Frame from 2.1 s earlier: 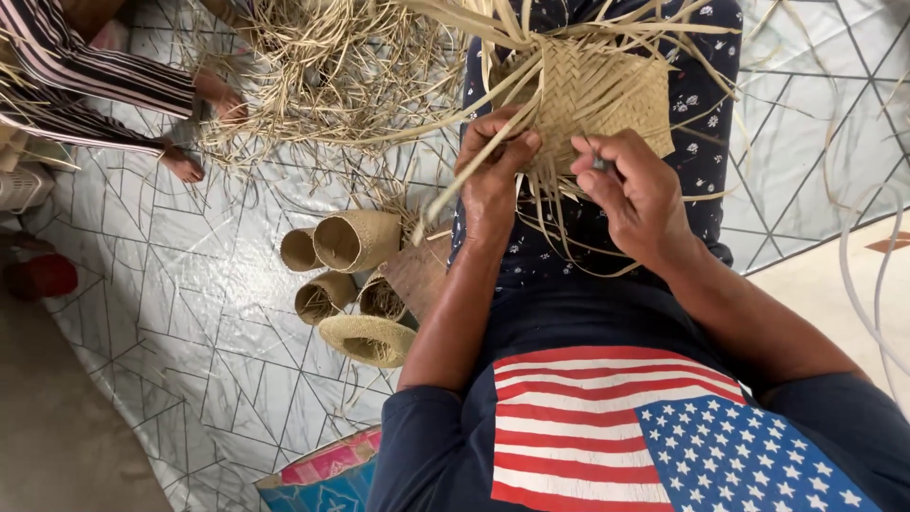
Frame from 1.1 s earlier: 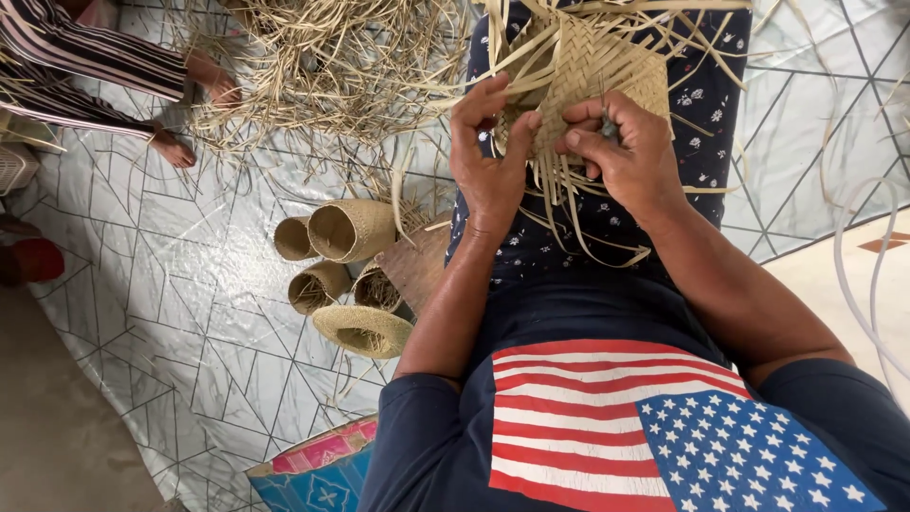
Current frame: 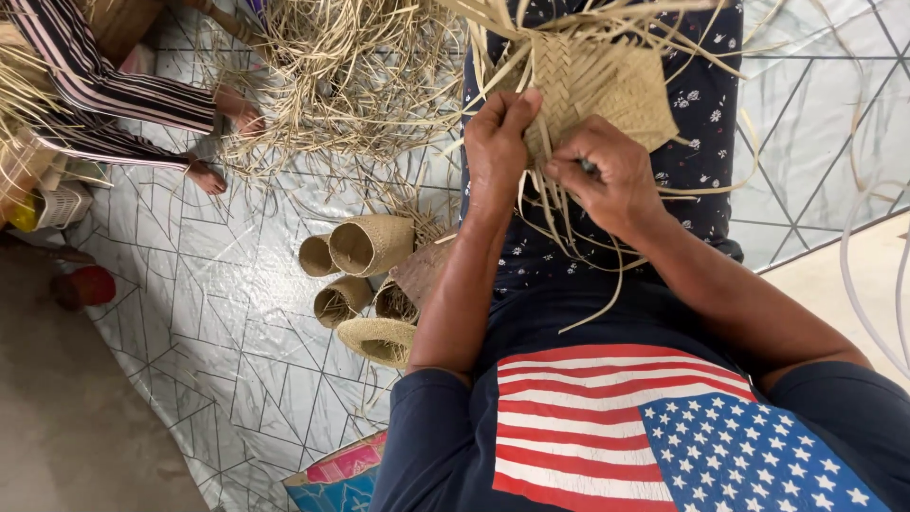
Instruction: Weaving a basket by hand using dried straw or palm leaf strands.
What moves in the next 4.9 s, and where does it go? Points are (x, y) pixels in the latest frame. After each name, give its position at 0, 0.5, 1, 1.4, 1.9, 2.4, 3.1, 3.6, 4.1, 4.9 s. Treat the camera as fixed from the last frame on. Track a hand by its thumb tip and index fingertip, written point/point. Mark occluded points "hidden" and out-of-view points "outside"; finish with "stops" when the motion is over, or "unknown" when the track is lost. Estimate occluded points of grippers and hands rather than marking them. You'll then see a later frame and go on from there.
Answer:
left hand: (529, 95)/(532, 123) (505, 105)/(513, 114) (515, 110)/(519, 109) (526, 120)/(521, 112) (526, 123)/(522, 111) (542, 126)/(532, 120) (524, 128)/(515, 123) (527, 144)/(512, 127) (539, 153)/(519, 130) (541, 157)/(523, 131)
right hand: (550, 168)/(562, 172) (552, 284)/(529, 230) (571, 219)/(546, 198) (593, 211)/(555, 180) (600, 201)/(574, 163) (620, 202)/(592, 160) (587, 176)/(571, 149) (591, 169)/(564, 146) (598, 184)/(566, 157) (600, 185)/(565, 159)

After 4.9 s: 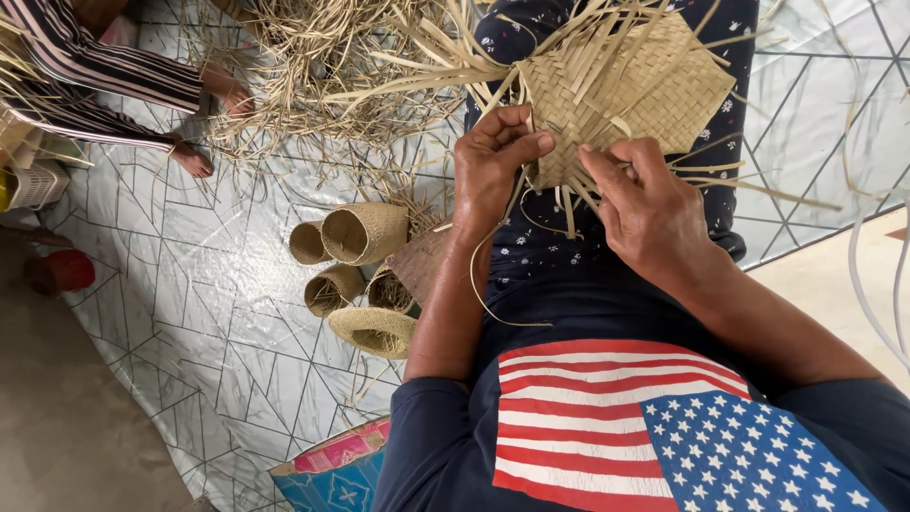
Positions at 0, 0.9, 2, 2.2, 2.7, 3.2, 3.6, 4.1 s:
partly woven straw basket: (620, 91) (625, 96) (616, 100) (603, 104) (606, 102) (603, 104) (605, 102) (602, 95)
left hand: (551, 143)/(533, 115) (558, 148)/(542, 117) (555, 153)/(540, 125) (531, 121)/(531, 118) (528, 119)/(531, 130) (524, 105)/(534, 119) (535, 113)/(541, 121) (525, 119)/(531, 128)
right hand: (612, 175)/(578, 145) (615, 179)/(581, 145) (604, 182)/(579, 160) (597, 178)/(575, 154) (594, 175)/(577, 148) (595, 183)/(580, 154) (603, 184)/(579, 158) (600, 165)/(581, 151)

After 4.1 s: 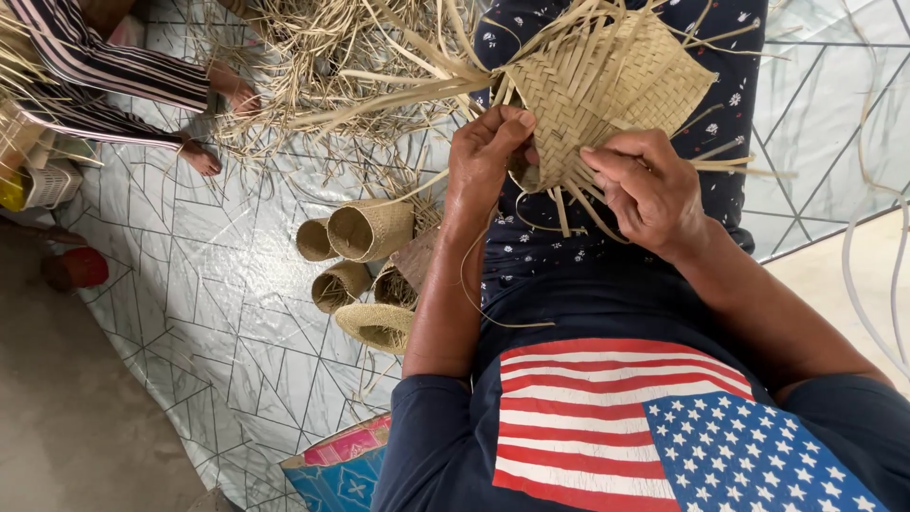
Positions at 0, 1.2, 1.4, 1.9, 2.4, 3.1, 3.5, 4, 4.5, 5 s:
small purple-handled blade tool: (597, 175) (590, 162) (576, 160) (591, 154) (603, 156) (612, 165) (607, 167) (604, 168) hidden hidden
left hand: (525, 119)/(531, 128) (529, 122)/(521, 136) (525, 125)/(519, 125) (516, 173)/(536, 171) (440, 471)/(434, 474) (520, 147)/(517, 141) (538, 140)/(521, 106) (556, 168)/(541, 145) (535, 140)/(527, 133) (546, 161)/(528, 172)
right hand: (601, 165)/(581, 151) (592, 160)/(588, 152) (579, 162)/(574, 163) (592, 147)/(592, 155) (588, 156)/(602, 156) (595, 152)/(597, 154) (592, 157)/(594, 159) (594, 163)/(593, 154) (598, 170)/(589, 163) (605, 173)/(590, 171)

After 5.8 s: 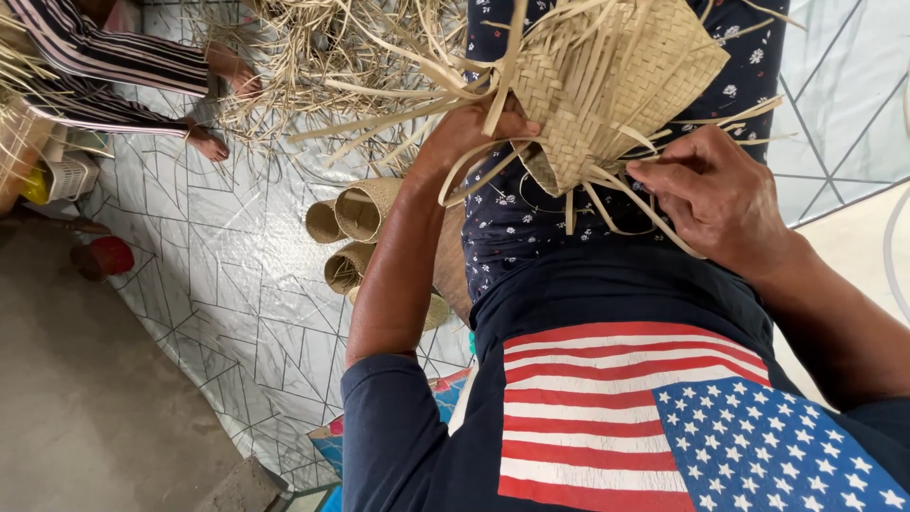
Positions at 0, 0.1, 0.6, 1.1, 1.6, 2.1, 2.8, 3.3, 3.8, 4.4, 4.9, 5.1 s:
partly woven straw basket: (611, 80) (611, 77) (595, 75) (597, 75) (592, 78) (580, 79) (589, 90) (591, 88) (595, 90) (599, 88) (598, 76) (597, 73)
small purple-handled blade tool: (638, 186) hidden hidden hidden (607, 180) (595, 170) (599, 187) (607, 181) (605, 183) (596, 199) (618, 156) (613, 162)
left hand: (534, 130)/(527, 111) (517, 113)/(518, 118) (510, 192)/(507, 165) (538, 145)/(509, 113) (536, 139)/(505, 106) (520, 126)/(496, 102) (498, 109)/(492, 110) (507, 133)/(478, 101) (529, 113)/(513, 102) (523, 103)/(522, 109) (483, 102)/(500, 94) (517, 140)/(510, 140)
right hand: (651, 170)/(636, 164) (652, 169)/(635, 161) (629, 177)/(619, 153) (612, 174)/(589, 156) (594, 176)/(588, 156) (591, 168)/(584, 153) (605, 188)/(587, 171) (599, 187)/(594, 169) (590, 180)/(581, 163) (591, 205)/(589, 186) (617, 157)/(604, 140) (595, 162)/(595, 148)

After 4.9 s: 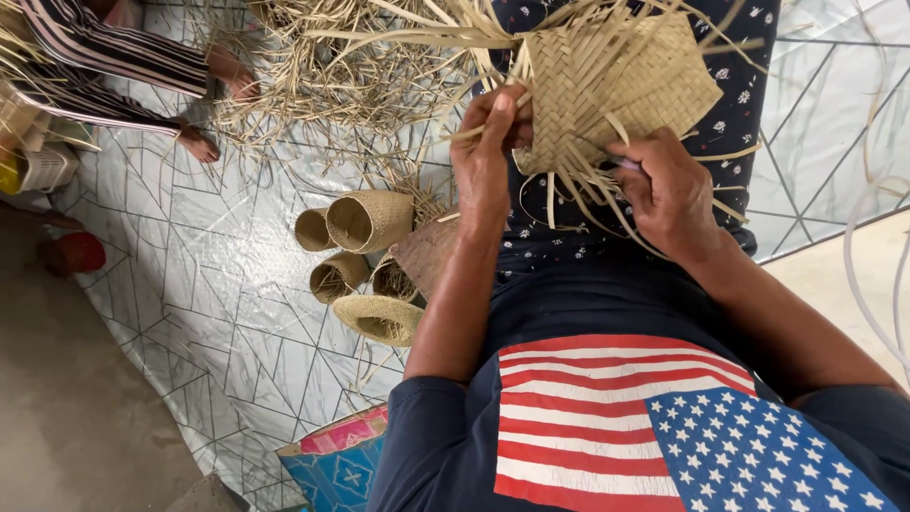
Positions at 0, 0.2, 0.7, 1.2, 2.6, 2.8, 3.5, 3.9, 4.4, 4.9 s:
small purple-handled blade tool: (626, 165) (621, 170) (605, 182) (590, 186) hidden (621, 197) (593, 211) hidden hidden hidden
left hand: (503, 105)/(519, 100) (531, 144)/(523, 145) (539, 95)/(518, 95) (535, 91)/(520, 92) (507, 76)/(496, 73) (511, 73)/(500, 68) (535, 93)/(521, 93) (486, 110)/(509, 119) (528, 122)/(532, 102) (470, 60)/(463, 72)
right hand: (624, 167)/(614, 149) (604, 169)/(605, 156) (582, 184)/(590, 167) (581, 193)/(592, 178) (604, 218)/(608, 208) (614, 214)/(621, 180) (582, 217)/(579, 205) (608, 124)/(604, 102) (594, 132)/(597, 121) (610, 134)/(599, 124)

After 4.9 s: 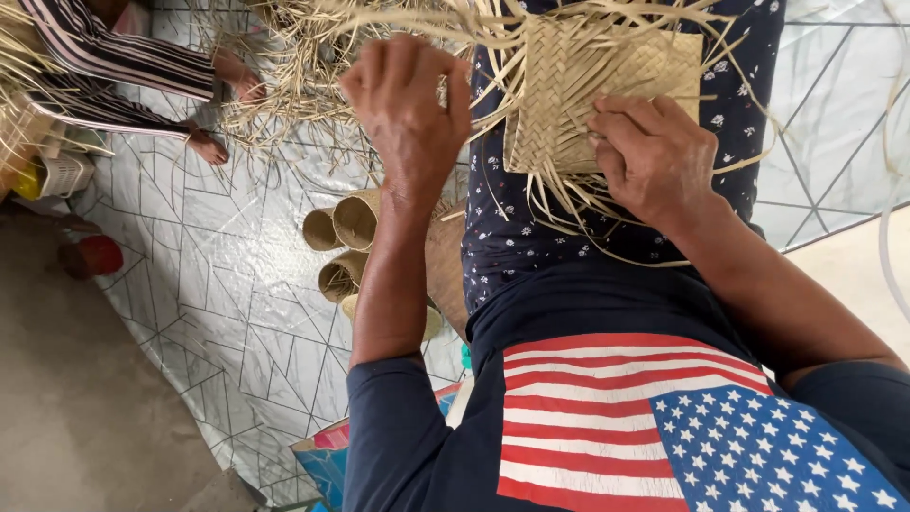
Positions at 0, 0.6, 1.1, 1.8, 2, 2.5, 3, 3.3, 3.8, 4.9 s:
left hand: (460, 57)/(454, 70) (523, 146)/(504, 123) (519, 134)/(523, 109) (525, 136)/(529, 114) (524, 133)/(526, 111) (527, 139)/(529, 115) (539, 137)/(530, 110) (540, 138)/(534, 111) (548, 144)/(537, 118) (530, 136)/(522, 121)
right hand: (605, 128)/(594, 118) (607, 136)/(600, 103) (604, 183)/(589, 151) (617, 187)/(594, 154) (610, 175)/(588, 150) (595, 170)/(581, 138) (592, 164)/(572, 140) (591, 159)/(573, 136) (578, 150)/(572, 129) (586, 139)/(579, 121)

